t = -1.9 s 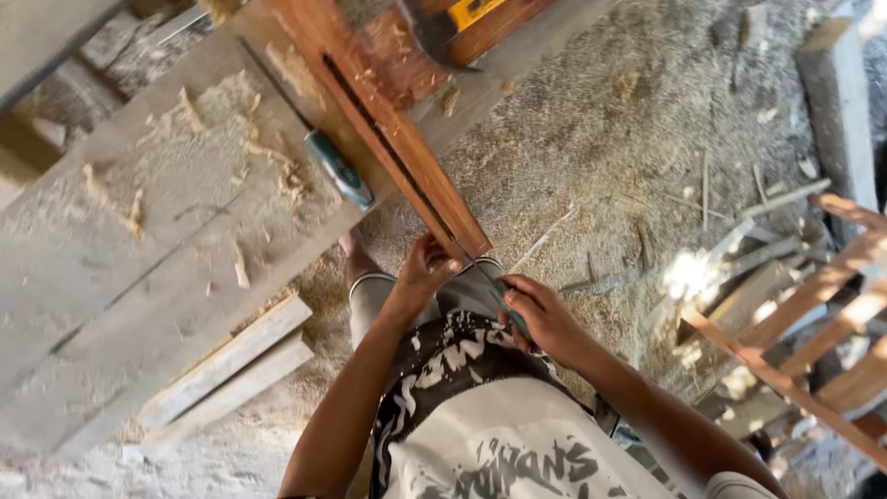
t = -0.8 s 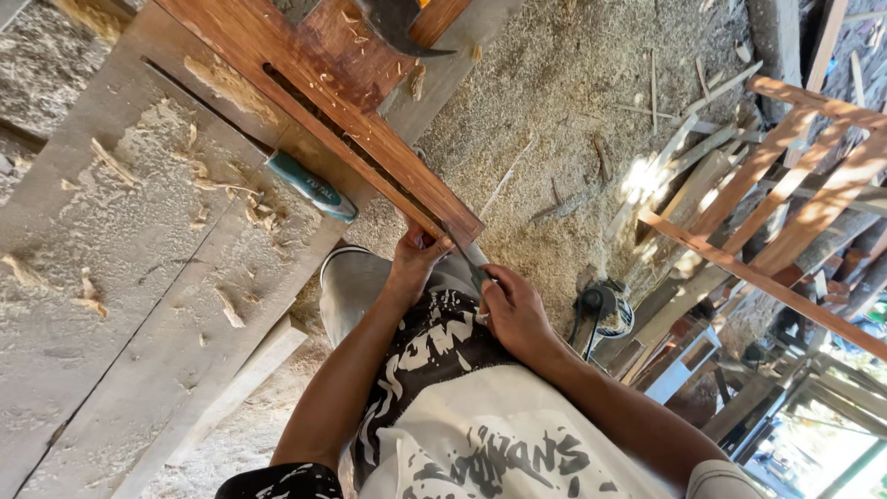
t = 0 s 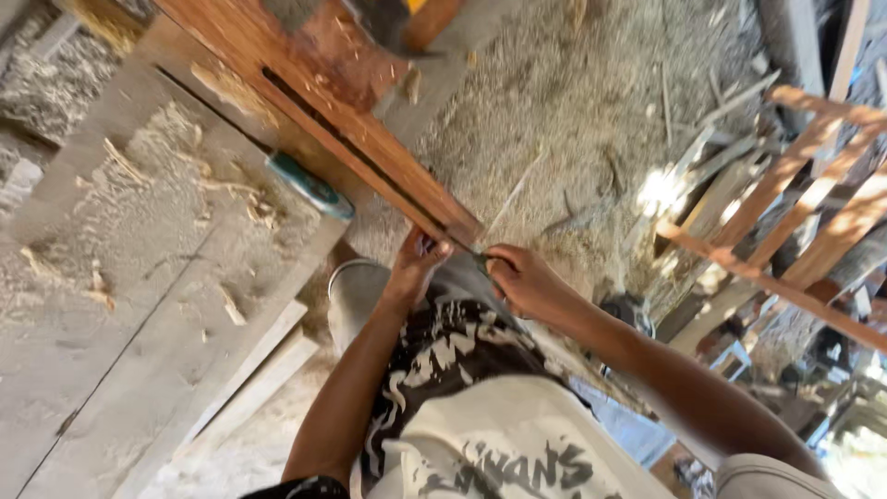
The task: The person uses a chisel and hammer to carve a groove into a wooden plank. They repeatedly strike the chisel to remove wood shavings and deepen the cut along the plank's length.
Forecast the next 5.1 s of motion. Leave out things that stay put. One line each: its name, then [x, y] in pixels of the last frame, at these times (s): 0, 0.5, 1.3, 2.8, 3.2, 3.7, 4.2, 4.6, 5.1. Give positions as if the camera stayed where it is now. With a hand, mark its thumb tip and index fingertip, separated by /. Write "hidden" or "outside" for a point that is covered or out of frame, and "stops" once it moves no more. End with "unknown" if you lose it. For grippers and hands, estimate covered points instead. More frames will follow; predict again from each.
dark green-handled chisel: [478, 258] [470, 263] [471, 259] [478, 257] [475, 258] [468, 258] [468, 241] [476, 221] [512, 261]
left hand: [447, 244]/[441, 217] [447, 240]/[443, 222] [447, 241]/[444, 243] [444, 242]/[438, 230] [441, 245]/[434, 223] [438, 235]/[436, 222] [434, 239]/[428, 220] [451, 257]/[434, 216] [406, 267]/[399, 257]
right hand: [490, 265]/[482, 273] [481, 280]/[474, 263] [478, 269]/[472, 258] [481, 251]/[471, 246] [493, 271]/[481, 256] [474, 270]/[467, 253] [479, 237]/[463, 235] [481, 221]/[449, 221] [529, 274]/[507, 260]

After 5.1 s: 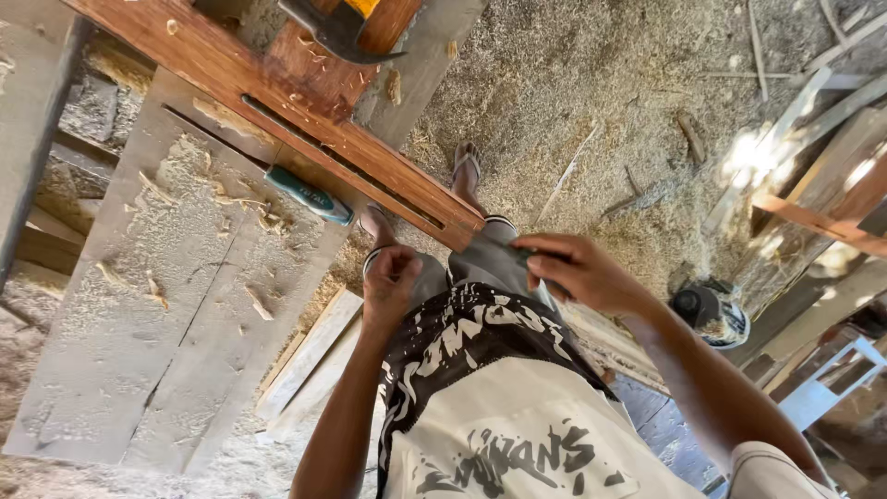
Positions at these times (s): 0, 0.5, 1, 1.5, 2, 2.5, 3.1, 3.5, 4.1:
dark green-handled chisel: [513, 251] [486, 258] [474, 263] [475, 253] [570, 217] [534, 246] [504, 264] [484, 258] [538, 247]
left hand: [418, 265]/[414, 255] [446, 259]/[431, 232] [418, 245]/[402, 230] [424, 235]/[431, 209] [406, 173]/[426, 149] [431, 208]/[433, 201] [386, 212]/[389, 207] [435, 262]/[414, 233] [396, 202]/[411, 226]
right hand: [530, 263]/[510, 250] [501, 263]/[484, 250] [487, 282]/[481, 253] [482, 274]/[481, 247] [587, 223]/[572, 210] [548, 263]/[535, 250] [517, 283]/[501, 267] [496, 276]/[489, 255] [549, 273]/[548, 244]

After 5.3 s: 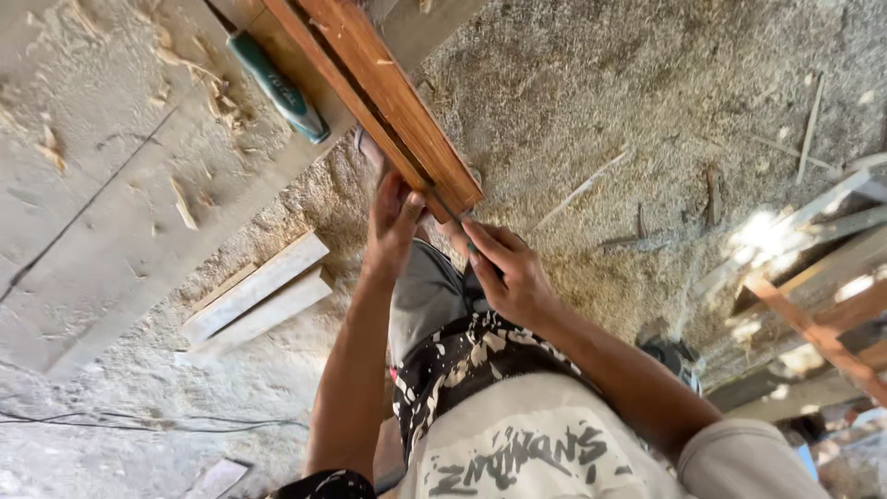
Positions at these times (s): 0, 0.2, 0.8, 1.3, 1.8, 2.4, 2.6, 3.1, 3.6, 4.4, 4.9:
dark green-handled chisel: [464, 236] [469, 240] [478, 222] [480, 222] [478, 224] [474, 231] [460, 221] hidden hidden [568, 275] [589, 305]
left hand: [416, 203]/[414, 174] [426, 198]/[421, 169] [431, 190]/[429, 162] [431, 188]/[430, 161] [429, 193]/[421, 162] [431, 185]/[421, 156] [427, 183]/[419, 155] [432, 184]/[431, 160] [434, 187]/[428, 148] [442, 150]/[425, 122] [474, 270]/[475, 238]
right hand: [471, 265]/[463, 231] [468, 247]/[462, 215] [481, 234]/[475, 202] [477, 234]/[472, 205] [475, 240]/[467, 210] [467, 226]/[459, 194] [451, 208]/[443, 174] [442, 194]/[434, 164] [412, 153]/[405, 111] [566, 284]/[567, 252] [601, 299]/[595, 263]

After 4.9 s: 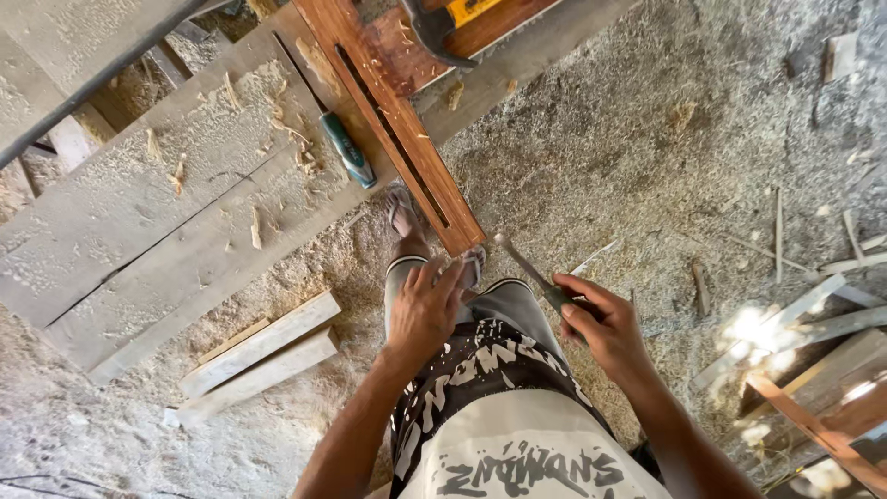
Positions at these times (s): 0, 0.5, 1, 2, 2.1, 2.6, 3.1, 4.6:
dark green-handled chisel: [543, 286] [497, 233] [363, 206] [239, 168] [250, 172] [233, 186] stops
teal and white-handled chisel: [326, 114] [326, 114] [326, 114] [326, 114] [326, 114] [265, 148] [203, 213] [318, 246]
yellow and black claw hammer: [475, 7] [475, 7] [475, 7] [560, 177] [574, 213] [566, 204] [488, 152] [533, 196]
left hand: [457, 291]/[458, 264] [382, 221]/[384, 191] [405, 233]/[397, 216] [280, 154]/[249, 165] [295, 154]/[255, 168] [360, 164]/[332, 170] [325, 236]/[321, 213] [396, 213]/[390, 222]
right hand: [566, 308]/[560, 278] [543, 252]/[556, 228] [498, 169]/[488, 162] [564, 185]/[568, 165] [579, 221]/[584, 207] [574, 204]/[575, 188] [489, 174]/[501, 168] [529, 180]/[538, 192]

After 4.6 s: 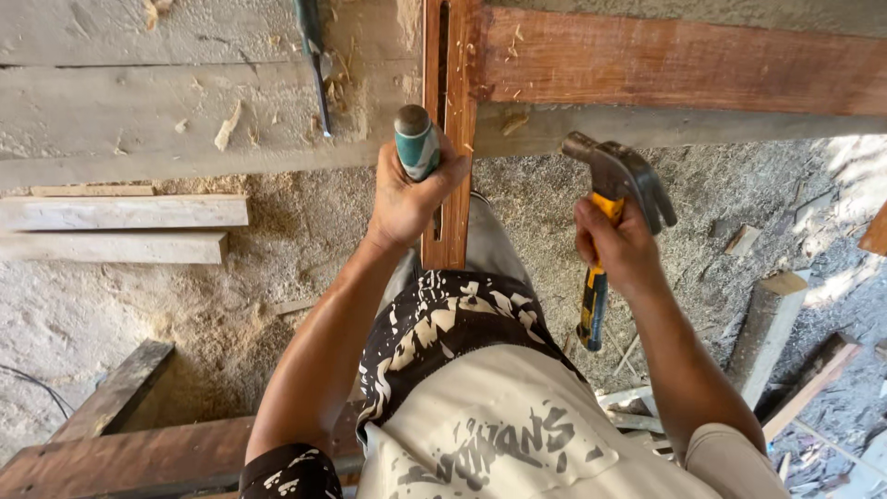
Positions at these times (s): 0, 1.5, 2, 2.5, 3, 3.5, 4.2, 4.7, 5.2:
teal and white-handled chisel: [421, 161] [461, 182] [443, 150] [440, 162] [436, 167] [446, 153] [404, 200] [433, 190] [452, 150]
yellow and black claw hammer: [604, 229] [624, 144] [571, 27] [516, 104] [518, 41] [510, 54] [590, 120] [557, 29] [480, 16]
left hand: [465, 170]/[453, 175] [492, 183]/[489, 160] [477, 144]/[470, 126] [475, 162]/[471, 139] [465, 155]/[461, 131] [471, 155]/[467, 143] [435, 188]/[424, 181] [457, 181]/[444, 179] [471, 170]/[462, 164]
right hand: [581, 209]/[578, 224] [607, 186]/[604, 145] [554, 82]/[557, 3] [523, 126]/[507, 94] [509, 46]/[486, 24] [484, 48]/[474, 36] [550, 78]/[530, 26] [547, 43]/outside [479, 44]/[450, 17]

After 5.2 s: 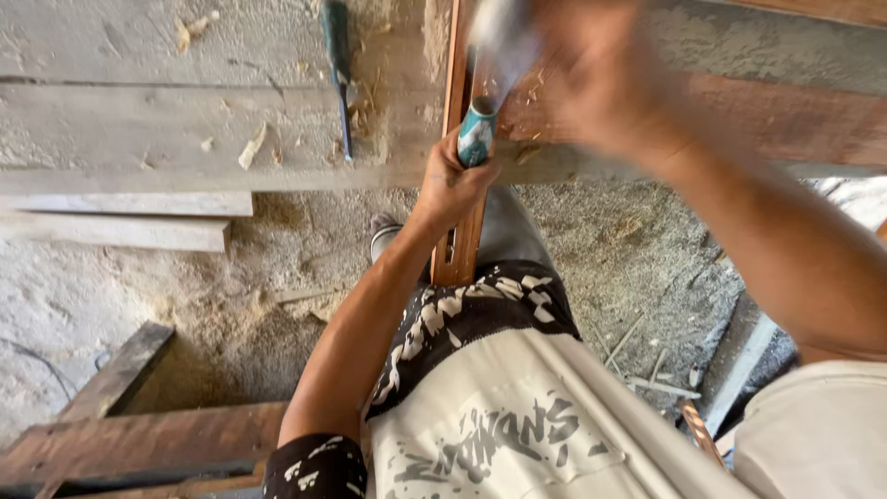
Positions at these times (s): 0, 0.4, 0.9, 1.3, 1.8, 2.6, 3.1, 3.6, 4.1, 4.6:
teal and white-handled chisel: [468, 152] [465, 178] [436, 212] [474, 194] [469, 181] [462, 163] [469, 277] [466, 193] [451, 182] [457, 181]
yellow and black claw hammer: [534, 49] [508, 137] [676, 132] [645, 113] [548, 141] [606, 126] [578, 111] [629, 115] [590, 112] [525, 79]
left hand: [490, 179]/[481, 173] [487, 188]/[481, 177] [466, 217]/[453, 215] [497, 204]/[488, 198] [495, 187]/[486, 185] [490, 155]/[485, 157] [490, 289]/[479, 280] [496, 188]/[491, 181] [479, 180]/[473, 176] [484, 175]/[477, 170]
right hand: [523, 67]/[495, 37] [512, 148]/[495, 121] [634, 59]/[604, 29] [631, 109]/[610, 52] [534, 155]/[519, 85] [515, 100]/[505, 78] [567, 109]/[555, 62] [629, 94]/[610, 35] [593, 123]/[579, 62] [509, 121]/[493, 59]

